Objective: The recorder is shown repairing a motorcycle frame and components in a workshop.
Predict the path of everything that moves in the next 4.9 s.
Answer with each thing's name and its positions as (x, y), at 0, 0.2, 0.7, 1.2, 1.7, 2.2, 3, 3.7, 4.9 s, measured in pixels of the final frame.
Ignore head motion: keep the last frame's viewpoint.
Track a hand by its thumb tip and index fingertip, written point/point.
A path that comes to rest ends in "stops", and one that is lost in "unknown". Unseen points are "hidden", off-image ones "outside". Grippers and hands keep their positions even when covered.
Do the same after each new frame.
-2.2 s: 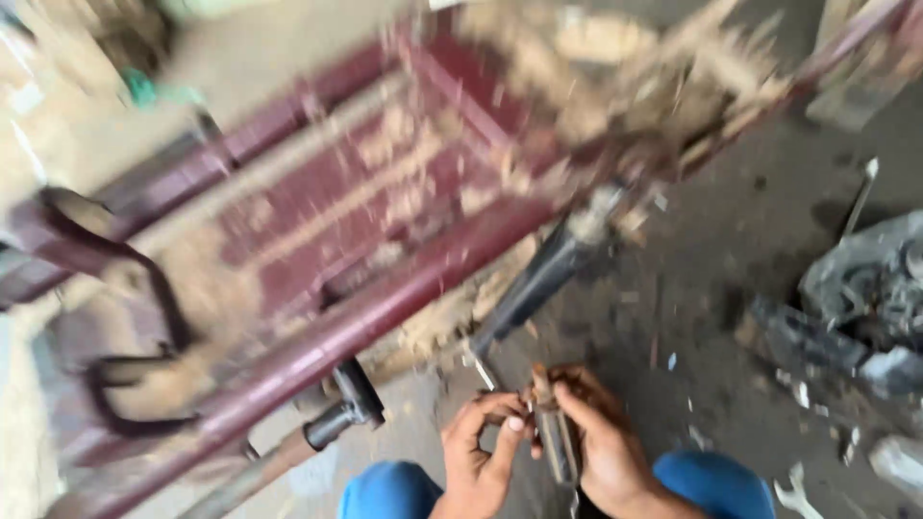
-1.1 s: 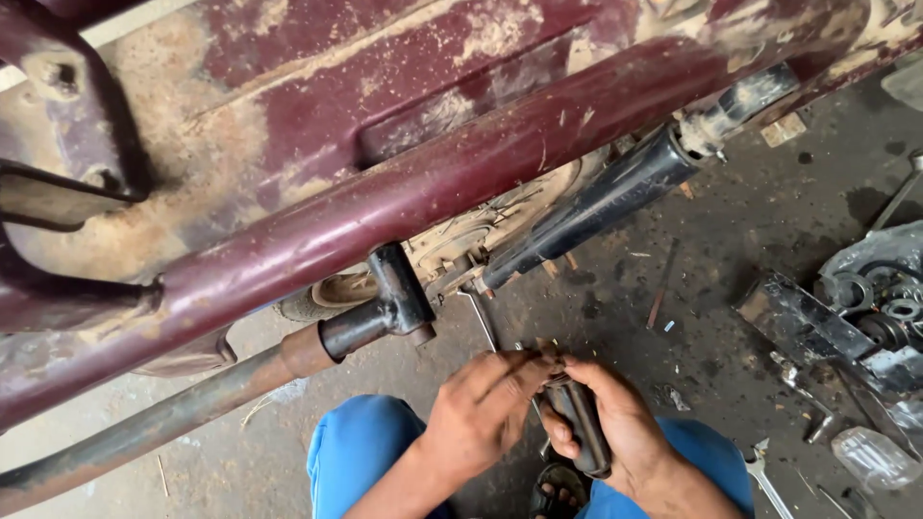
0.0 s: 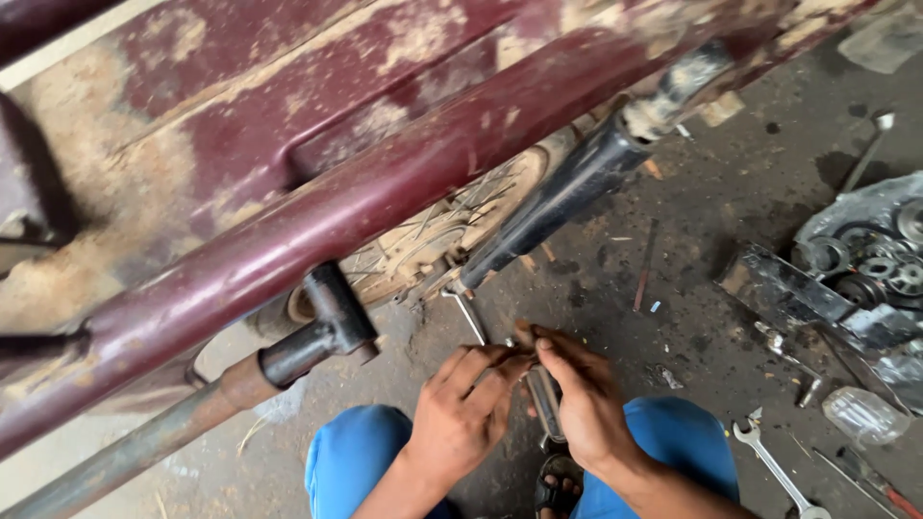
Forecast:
dark ribbed motorcycle footpeg: (542, 395) (540, 392) (533, 383) (532, 381) (511, 366) (500, 366) (543, 311) (539, 297) (535, 282)
left hand: (505, 385)/(521, 360) (514, 378)/(525, 354) (503, 361)/(506, 349) (469, 348)/(484, 330) (534, 375)/(523, 338) (506, 359)/(504, 343) (523, 293)/(539, 297) (555, 299)/(534, 282) (549, 282)/(548, 287)
right hand: (543, 349)/(522, 330) (537, 344)/(514, 333) (533, 340)/(521, 337) (539, 328)/(521, 326) (525, 342)/(518, 326) (539, 339)/(538, 324) (549, 369)/(570, 312) (560, 338)/(564, 308) (611, 316)/(611, 314)

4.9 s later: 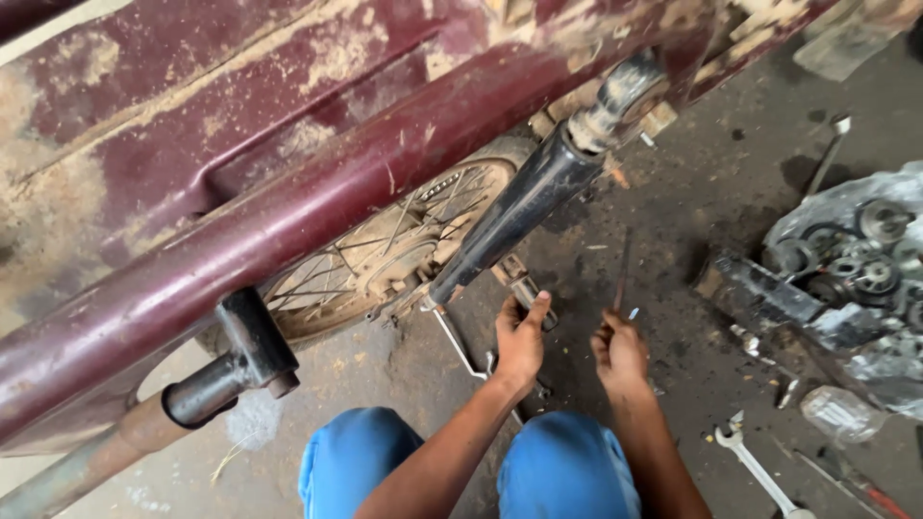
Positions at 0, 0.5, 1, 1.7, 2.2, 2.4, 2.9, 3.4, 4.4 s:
dark ribbed motorcycle footpeg: (528, 294) (545, 303) (568, 293) (558, 299) (544, 304) (546, 307) (554, 299) (543, 303) (547, 304)
left hand: (542, 293)/(541, 298) (554, 299)/(554, 300) (566, 284)/(566, 280) (550, 290)/(554, 293) (539, 295)/(539, 289) (543, 292)/(542, 295) (553, 283)/(553, 279) (546, 291)/(549, 292) (550, 294)/(554, 296)
right hand: (603, 324)/(603, 323) (580, 262)/(573, 261) (556, 258)/(553, 248) (559, 253)/(557, 248) (550, 256)/(548, 252) (547, 260)/(545, 253) stops

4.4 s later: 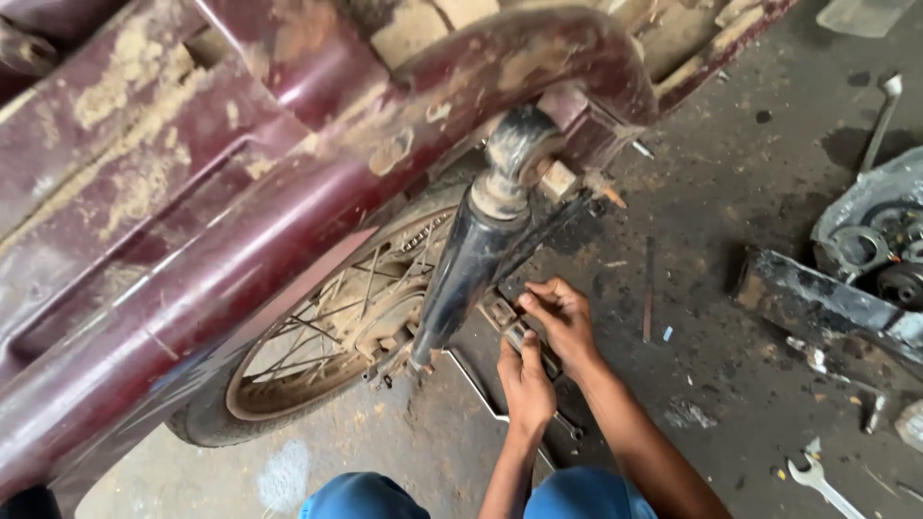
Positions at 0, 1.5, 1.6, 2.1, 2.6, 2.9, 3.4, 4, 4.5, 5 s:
dark ribbed motorcycle footpeg: (528, 343) (548, 381) (549, 383) (554, 385) (544, 377) (536, 372) (525, 359) (520, 347) (508, 347) (516, 351)
left hand: (528, 333)/(537, 333) (525, 366)/(554, 383) (527, 367)/(558, 385) (540, 371)/(567, 379) (530, 367)/(556, 369) (520, 358)/(536, 357) (515, 348)/(527, 353) (503, 331)/(526, 329) (505, 341)/(499, 336) (493, 330)/(512, 338)
right hand: (525, 296)/(528, 292) (580, 343)/(586, 335) (579, 343)/(586, 335) (574, 339)/(580, 335) (587, 327)/(595, 317) (589, 337)/(589, 327) (587, 328)/(587, 320) (595, 293)/(586, 292) (617, 294)/(621, 292) (585, 278)/(628, 283)

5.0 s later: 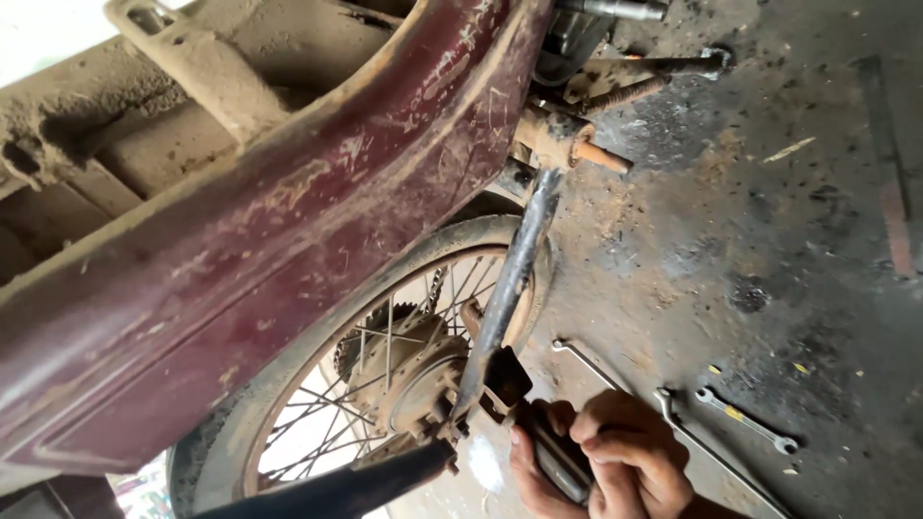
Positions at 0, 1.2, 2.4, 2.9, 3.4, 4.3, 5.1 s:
dark ribbed motorcycle footpeg: (551, 450) (508, 466) (489, 472) (508, 463) (535, 450) (541, 422) (488, 473)
left hand: (512, 433)/(545, 430) (500, 443)/(531, 467) (473, 442)/(451, 417) unknown
right hand: (515, 441)/(580, 446) (746, 267)/(736, 256) (677, 277)/(670, 273) (533, 367)/(540, 357) (515, 364)/(525, 357) (479, 403)/(490, 383) outside/(431, 518)

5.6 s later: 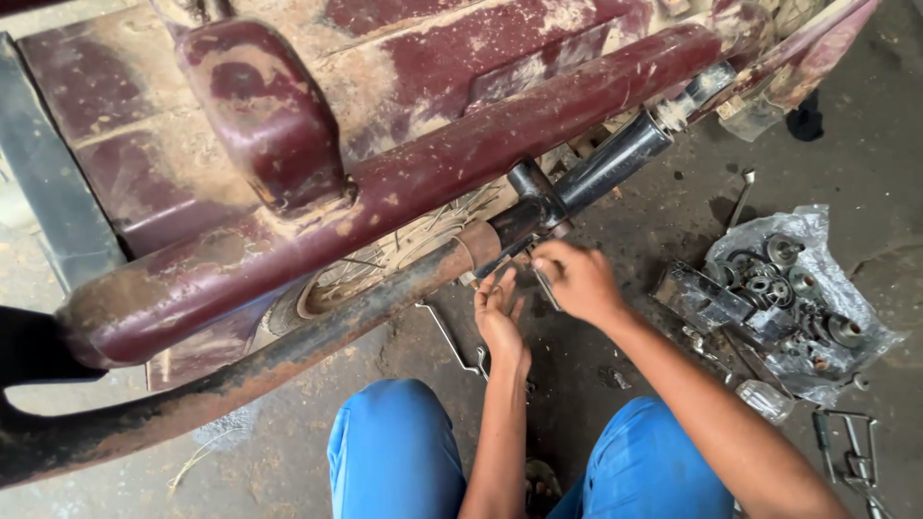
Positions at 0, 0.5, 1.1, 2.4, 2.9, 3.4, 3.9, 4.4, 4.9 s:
left hand: (498, 290)/(496, 273) (524, 271)/(528, 266) (519, 277)/(519, 270) (510, 262)/(514, 257) (507, 269)/(507, 260) (506, 275)/(507, 269) (495, 276)/(499, 269) (503, 274)/(507, 266) (517, 265)/(504, 251)
right hand: (537, 261)/(536, 252) (535, 258)/(533, 252) (531, 262)/(541, 257) (521, 267)/(522, 262) (529, 270)/(533, 270) (529, 276)/(538, 283) (521, 265)/(526, 262) (520, 265)/(518, 256) (537, 257)/(538, 243)

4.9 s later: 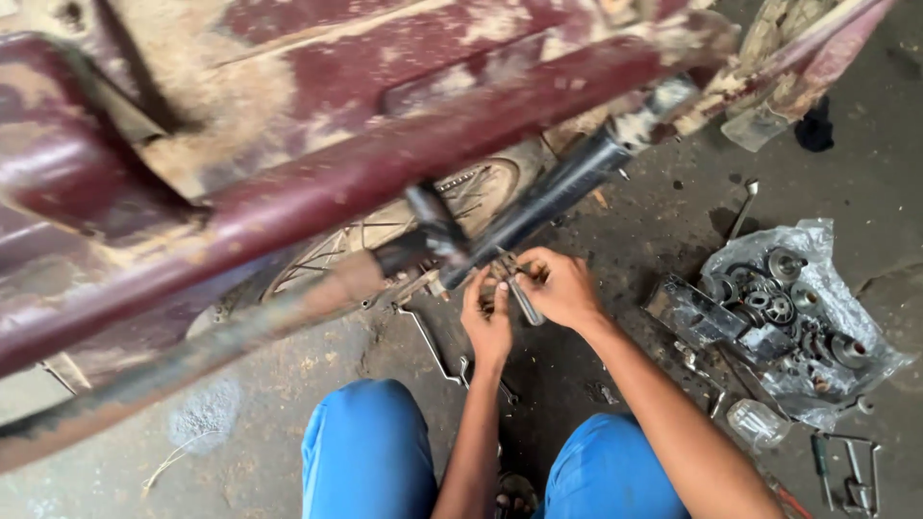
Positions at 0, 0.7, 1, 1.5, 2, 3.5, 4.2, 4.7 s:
dark ribbed motorcycle footpeg: (525, 300) (539, 302) (537, 301) (544, 302) hidden (532, 305) (529, 304) (527, 298)
left hand: (501, 284)/(488, 269) (504, 277)/(497, 270) (506, 272)/(500, 274) (493, 271)/(500, 279) (498, 272)/(501, 282) (505, 285)/(505, 293) (504, 281)/(502, 278) (492, 287)/(495, 275)
right hand: (520, 278)/(522, 263) (542, 293)/(538, 271) (540, 291)/(539, 267) (545, 293)/(542, 269) (521, 292)/(522, 279) (510, 276)/(514, 269) (518, 280)/(514, 266) (531, 265)/(522, 259)

